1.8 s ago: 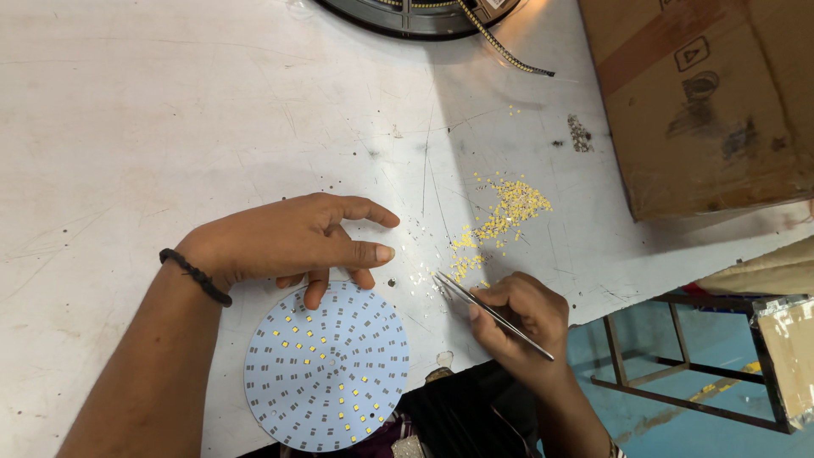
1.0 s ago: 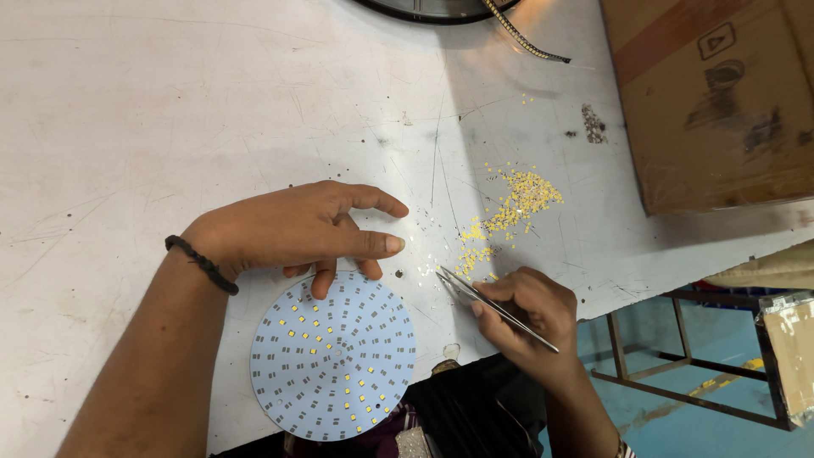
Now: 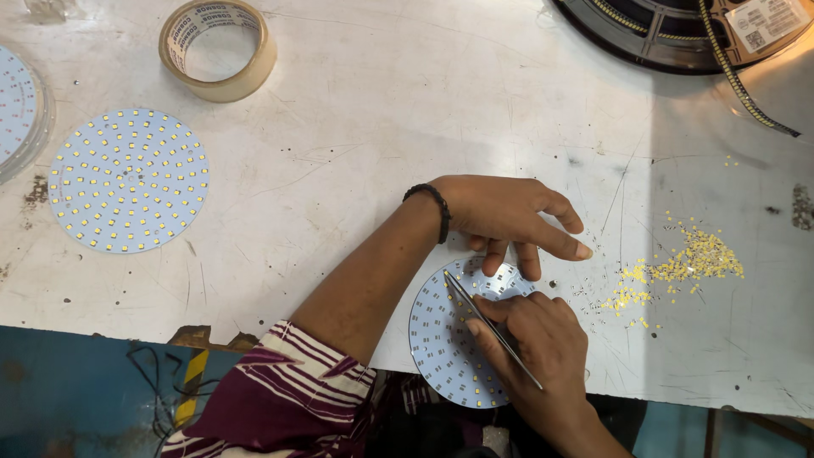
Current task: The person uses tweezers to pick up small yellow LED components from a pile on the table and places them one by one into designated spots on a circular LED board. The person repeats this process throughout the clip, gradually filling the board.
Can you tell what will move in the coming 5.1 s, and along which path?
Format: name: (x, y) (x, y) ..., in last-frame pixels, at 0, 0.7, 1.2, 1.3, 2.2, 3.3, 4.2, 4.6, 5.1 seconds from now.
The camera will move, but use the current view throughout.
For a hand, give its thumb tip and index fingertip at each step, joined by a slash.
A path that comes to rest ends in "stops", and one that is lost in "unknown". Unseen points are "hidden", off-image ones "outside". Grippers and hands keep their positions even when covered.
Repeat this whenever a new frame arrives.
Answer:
metal tweezers: (493, 331) (492, 332) (582, 362) (591, 367) (486, 337) (589, 361) (669, 364) (664, 362) (500, 359)
right hand: (469, 324)/(482, 306) (468, 326)/(482, 308) (549, 334)/(554, 323) (563, 341)/(572, 334) (463, 328)/(476, 310) (566, 342)/(574, 337) (643, 345)/(652, 341) (638, 345)/(646, 340) (476, 353)/(487, 340)

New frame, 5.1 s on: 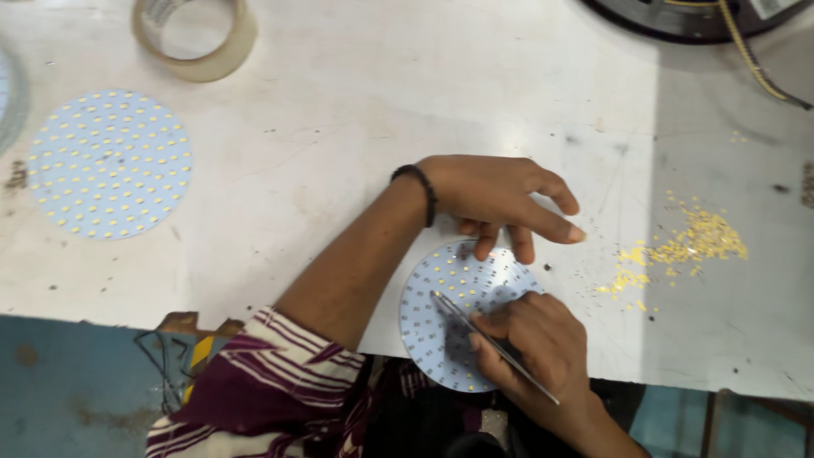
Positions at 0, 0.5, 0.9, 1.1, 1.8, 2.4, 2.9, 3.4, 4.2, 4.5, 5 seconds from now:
metal tweezers: (497, 347) (483, 320) (533, 323) (681, 347) (690, 352) (691, 358) (520, 341) (518, 344) (688, 345) stops
left hand: (573, 242)/(558, 213) (573, 247)/(559, 216) (569, 240)/(556, 214) (581, 244)/(569, 219) (594, 254)/(569, 225) (587, 249)/(576, 221) (575, 242)/(561, 216) (571, 243)/(558, 215) (591, 254)/(566, 219) stops
right hand: (473, 341)/(485, 328) (456, 315)/(466, 298) (511, 310)/(521, 301) (658, 321)/(658, 320) (661, 336)/(673, 327) (663, 335)/(669, 328) (494, 338)/(498, 318) (492, 346)/(498, 321) (660, 327)/(669, 322) (655, 330)/(663, 325) (653, 331)/(661, 328)

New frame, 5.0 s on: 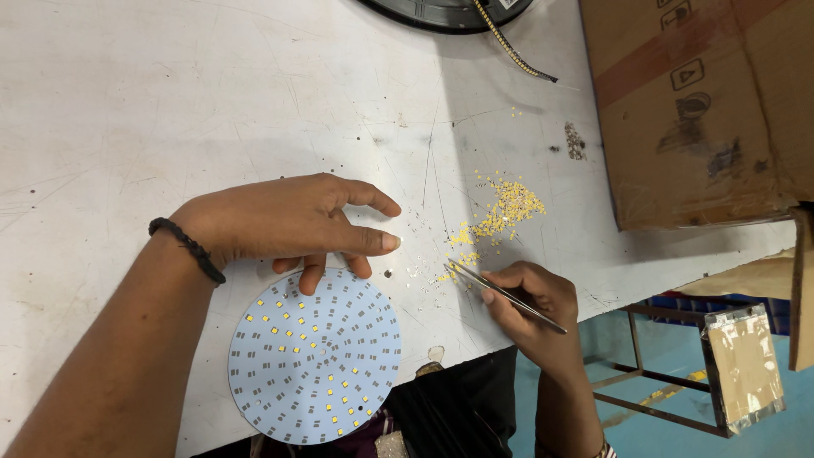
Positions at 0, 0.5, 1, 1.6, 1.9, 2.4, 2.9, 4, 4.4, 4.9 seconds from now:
metal tweezers: (507, 296) (495, 308) (340, 353) (351, 352) (533, 276) (532, 285) (526, 284) (330, 352) (342, 349) (534, 302)
right hand: (482, 289)/(488, 284) (465, 296)/(468, 287) (310, 359)/(313, 341) (323, 358)/(328, 337) (509, 256)/(508, 256) (511, 277)/(514, 268) (505, 277)/(507, 266) (304, 360)/(303, 338) (310, 361)/(312, 337) (515, 289)/(517, 284)

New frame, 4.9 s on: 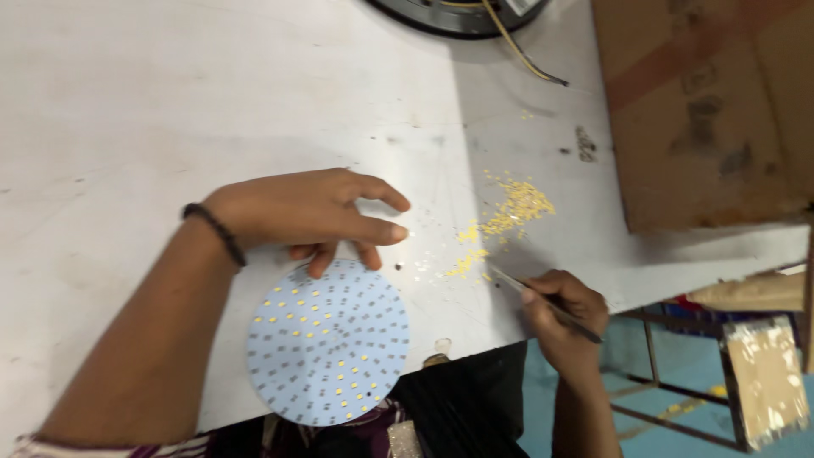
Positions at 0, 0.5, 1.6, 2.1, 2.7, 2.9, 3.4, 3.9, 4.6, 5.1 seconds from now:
metal tweezers: (544, 303) (555, 314) (511, 333) (544, 269) (388, 332) (385, 331) (388, 337) (576, 299) (568, 304) (572, 304)
left hand: (402, 238)/(401, 208) (413, 237)/(400, 208) (406, 238)/(403, 209) (420, 232)/(410, 208) (420, 225)/(412, 202) (419, 227)/(412, 206) (422, 227)/(412, 201) (435, 232)/(416, 200) (443, 232)/(416, 205) (443, 233)/(416, 206)
right hand: (525, 289)/(527, 284) (538, 304)/(542, 300) (485, 328)/(491, 322) (565, 266)/(554, 281) (363, 340)/(364, 319) (358, 340)/(358, 319) (358, 344)/(360, 324) (555, 288)/(559, 284) (546, 299)/(552, 293) (548, 297)/(554, 293)

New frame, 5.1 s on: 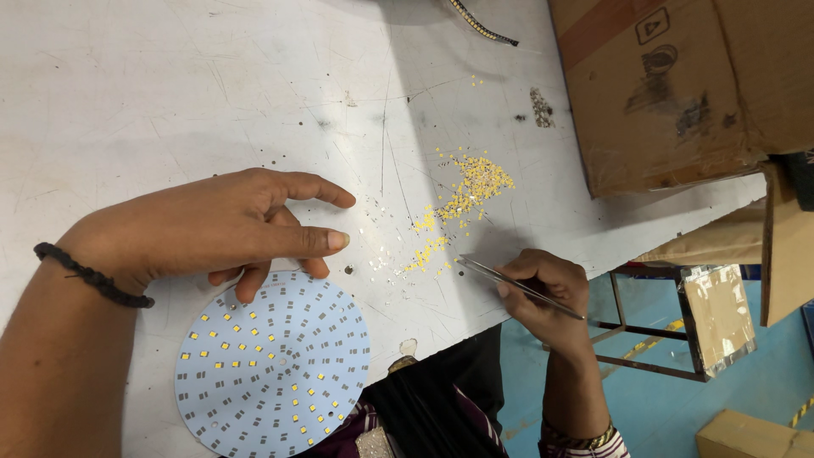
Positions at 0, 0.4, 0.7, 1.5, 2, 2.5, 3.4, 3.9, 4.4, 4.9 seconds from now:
metal tweezers: (523, 289) (523, 289) (518, 291) (389, 361) (434, 342) (398, 362) (509, 299) (563, 249) (547, 249) (540, 246)
left hand: (362, 240)/(340, 206) (356, 245)/(342, 206) (354, 245)/(342, 204) (325, 256)/(326, 208) (332, 248)/(328, 201) (330, 251)/(325, 204) (353, 235)/(346, 199) (357, 236)/(338, 205) (347, 241)/(328, 211) (350, 241)/(330, 207)
right hand: (499, 284)/(504, 279) (500, 282)/(504, 275) (496, 287)/(499, 277) (356, 367)/(361, 348) (403, 346)/(409, 334) (373, 368)/(376, 352) (484, 273)/(498, 265) (546, 235)/(545, 235) (531, 243)/(534, 238) (526, 242)/(527, 235)

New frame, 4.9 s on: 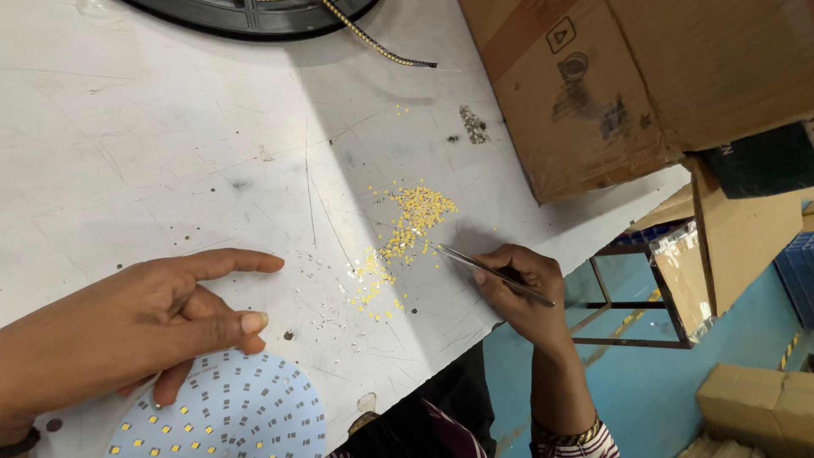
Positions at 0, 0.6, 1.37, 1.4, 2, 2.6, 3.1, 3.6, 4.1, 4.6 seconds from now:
metal tweezers: (492, 274) (521, 261) (498, 289) (492, 296) (495, 361) (446, 394) outside (439, 408) (364, 427) (372, 444)
partly filled round LED board: (216, 424) (216, 424) (216, 424) (216, 424) (216, 424) (267, 370) outside (254, 388) stops
left hand: (276, 322)/(260, 280) (116, 276)/(155, 221) outside outside outside outside/(23, 389) outside (28, 264)/(77, 222) (152, 290)/(211, 259) (152, 302)/(211, 263)
right hand: (477, 272)/(478, 264) (509, 249)/(505, 261) (484, 280)/(482, 285) (477, 288)/(475, 292) (471, 349)/(473, 366) (431, 389)/(431, 403) outside (410, 404)/(410, 398) (336, 415)/(353, 405) (339, 428)/(354, 412)

